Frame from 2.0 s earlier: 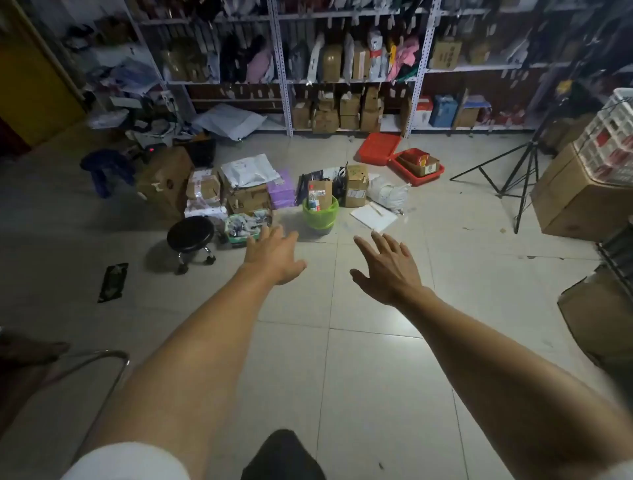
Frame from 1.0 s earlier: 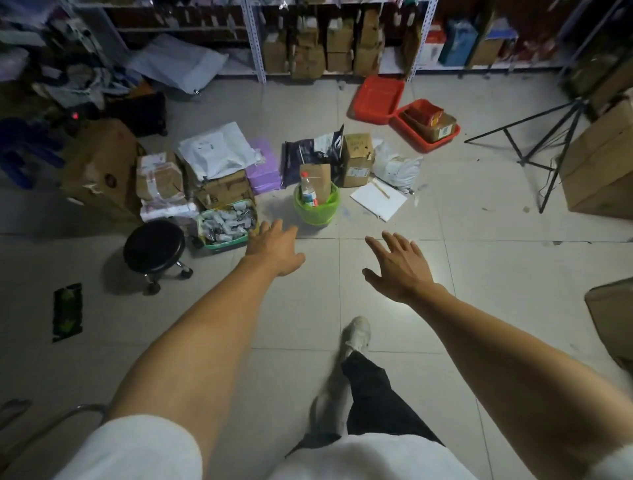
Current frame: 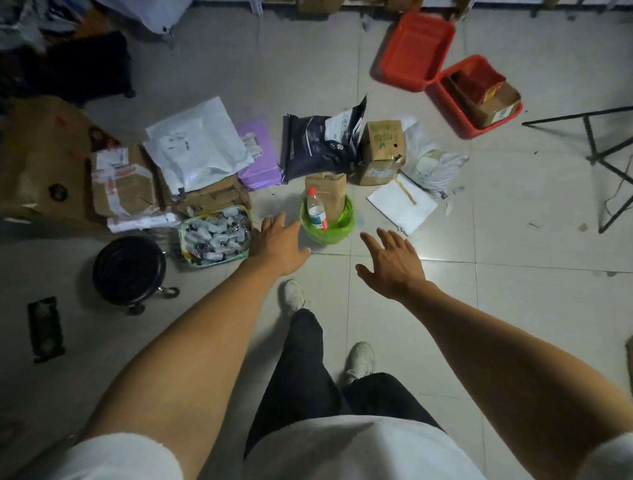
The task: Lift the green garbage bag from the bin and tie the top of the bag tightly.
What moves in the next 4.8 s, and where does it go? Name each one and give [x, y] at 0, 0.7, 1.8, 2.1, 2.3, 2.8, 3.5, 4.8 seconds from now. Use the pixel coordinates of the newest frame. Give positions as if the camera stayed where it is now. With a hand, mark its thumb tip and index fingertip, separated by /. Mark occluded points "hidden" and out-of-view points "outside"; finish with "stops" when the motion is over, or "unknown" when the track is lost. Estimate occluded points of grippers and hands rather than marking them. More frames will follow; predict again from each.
left hand: [308, 247]/[296, 220] [310, 215]/[303, 198] [325, 207]/[312, 196] [322, 202]/[309, 189] [319, 198]/[312, 193] [304, 193]/[308, 197] [301, 210]/[301, 210] [299, 204]/[302, 203]
right hand: [356, 263]/[364, 229] [339, 222]/[347, 205] [329, 200]/[340, 187] [331, 196]/[345, 183] [331, 195]/[343, 185] [344, 197]/[342, 198] [350, 207]/[352, 208] [356, 214]/[349, 215]

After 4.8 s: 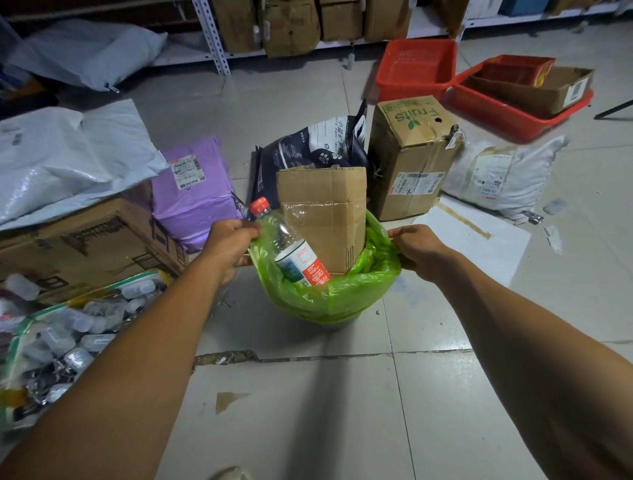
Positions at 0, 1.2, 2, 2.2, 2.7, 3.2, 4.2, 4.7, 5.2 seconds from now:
green garbage bag filled with trash: [326, 283] [335, 280] [323, 253] [322, 248] [317, 217] [312, 192] [315, 209] stops
left hand: [261, 233]/[265, 228] [269, 252]/[268, 249] [254, 166]/[254, 171] [260, 161]/[259, 165] [228, 109]/[230, 103] [216, 44]/[219, 38] [253, 89]/[256, 87] [269, 60]/[276, 70] [304, 113]/[312, 93]
right hand: [394, 245]/[381, 246] [399, 235]/[399, 238] [379, 159]/[377, 163] [370, 150]/[365, 150] [385, 114]/[381, 114] [370, 31]/[365, 35] [373, 62]/[372, 55] [338, 37]/[336, 36] [324, 37]/[325, 35]

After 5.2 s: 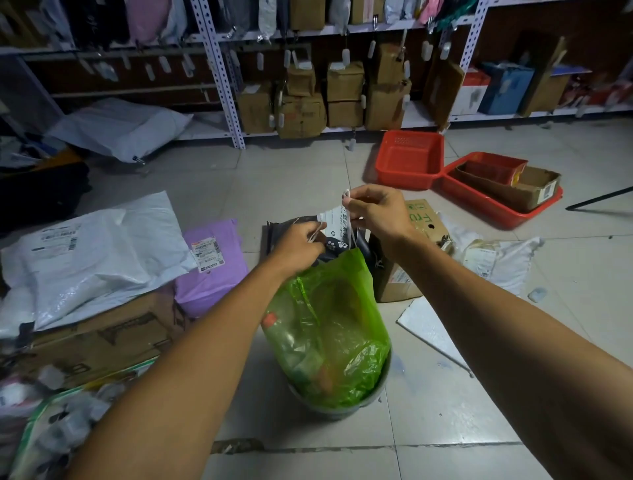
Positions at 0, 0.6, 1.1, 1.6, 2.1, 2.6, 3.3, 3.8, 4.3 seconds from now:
left hand: [323, 246]/[330, 227] [354, 237]/[355, 242] [339, 234]/[345, 244] [329, 236]/[336, 246] [319, 244]/[325, 250] [319, 246]/[312, 246] [309, 259]/[322, 255] [309, 248]/[317, 263] [281, 243]/[282, 254]
right hand: [343, 201]/[344, 201] [349, 181]/[348, 182] [354, 216]/[344, 206] [349, 242]/[347, 241] [343, 251]/[337, 250] [325, 251]/[325, 251] [328, 253]/[320, 264] [335, 254]/[332, 255] [354, 264]/[350, 265]

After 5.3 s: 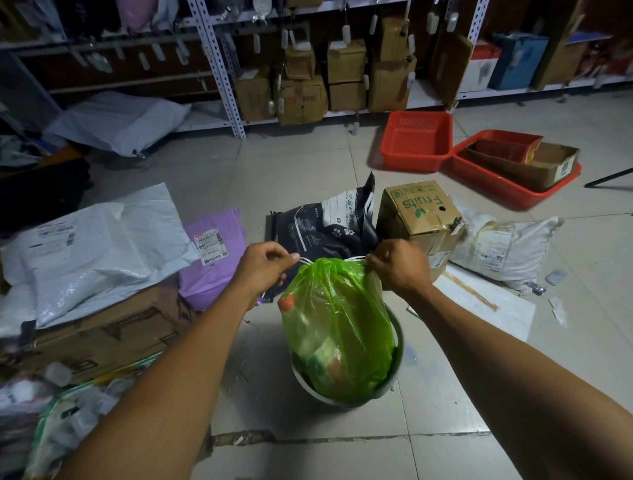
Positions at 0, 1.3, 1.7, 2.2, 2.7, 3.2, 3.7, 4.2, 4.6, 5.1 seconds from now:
left hand: [296, 255]/[291, 261] [314, 263]/[316, 257] [313, 251]/[318, 253] [329, 258]/[333, 258] [319, 266]/[317, 260] [313, 262]/[317, 257] [320, 258]/[322, 260] [304, 267]/[302, 273] [302, 266]/[301, 274] [298, 276]/[301, 277]
right hand: [367, 254]/[374, 263] [326, 259]/[324, 266] [333, 248]/[334, 261] [335, 244]/[333, 249] [323, 253]/[324, 258] [328, 259]/[322, 264] [330, 255]/[326, 261] [358, 256]/[353, 261] [363, 262]/[356, 268] [313, 277]/[318, 268]

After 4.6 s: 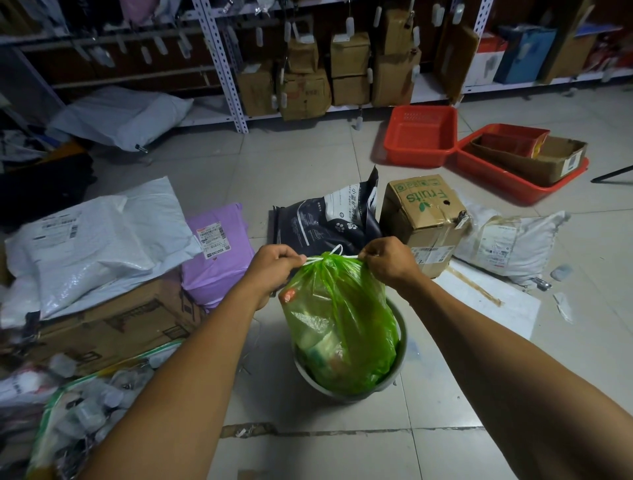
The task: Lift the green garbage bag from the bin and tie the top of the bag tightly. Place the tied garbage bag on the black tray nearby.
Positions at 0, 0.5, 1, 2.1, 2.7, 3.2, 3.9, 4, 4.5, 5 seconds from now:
left hand: [305, 258]/[304, 265] [301, 268]/[304, 269] [295, 258]/[298, 250] outside unknown
right hand: [366, 255]/[359, 260] [316, 269]/[321, 260] [330, 247]/[337, 254] unknown

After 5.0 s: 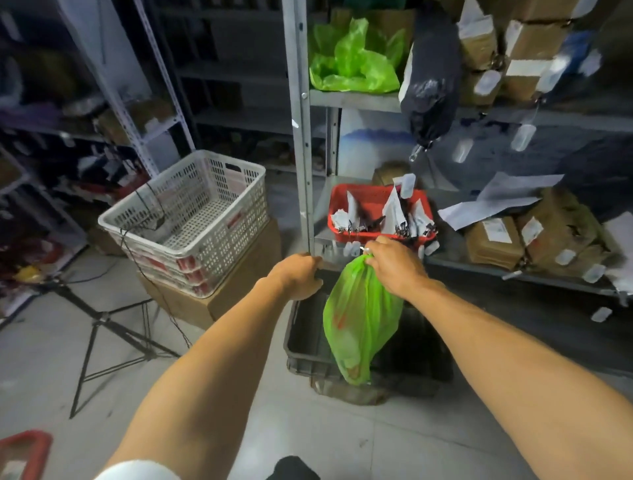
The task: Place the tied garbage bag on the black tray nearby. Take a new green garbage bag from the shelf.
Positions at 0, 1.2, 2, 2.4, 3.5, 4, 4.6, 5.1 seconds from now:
green garbage bag filled with trash: [361, 317] [327, 343] [333, 335] [376, 321] stops
empty green garbage bag: [356, 61] [356, 61] [356, 61] [356, 61] [356, 61] [356, 61] [349, 50] [351, 77]
left hand: [319, 279]/[320, 268] [301, 253]/[302, 243] [310, 250]/[310, 245] [319, 233]/[319, 222] [338, 137]/[332, 116] [329, 88]/[330, 70] [305, 88]/[311, 85] [313, 102]/[311, 101]
right hand: [366, 259]/[372, 260] [333, 268]/[330, 270] [347, 264]/[343, 265] [348, 240]/[353, 221] [376, 144]/[375, 110] [362, 91]/[361, 61] [375, 96]/[371, 73] [364, 113]/[368, 108]

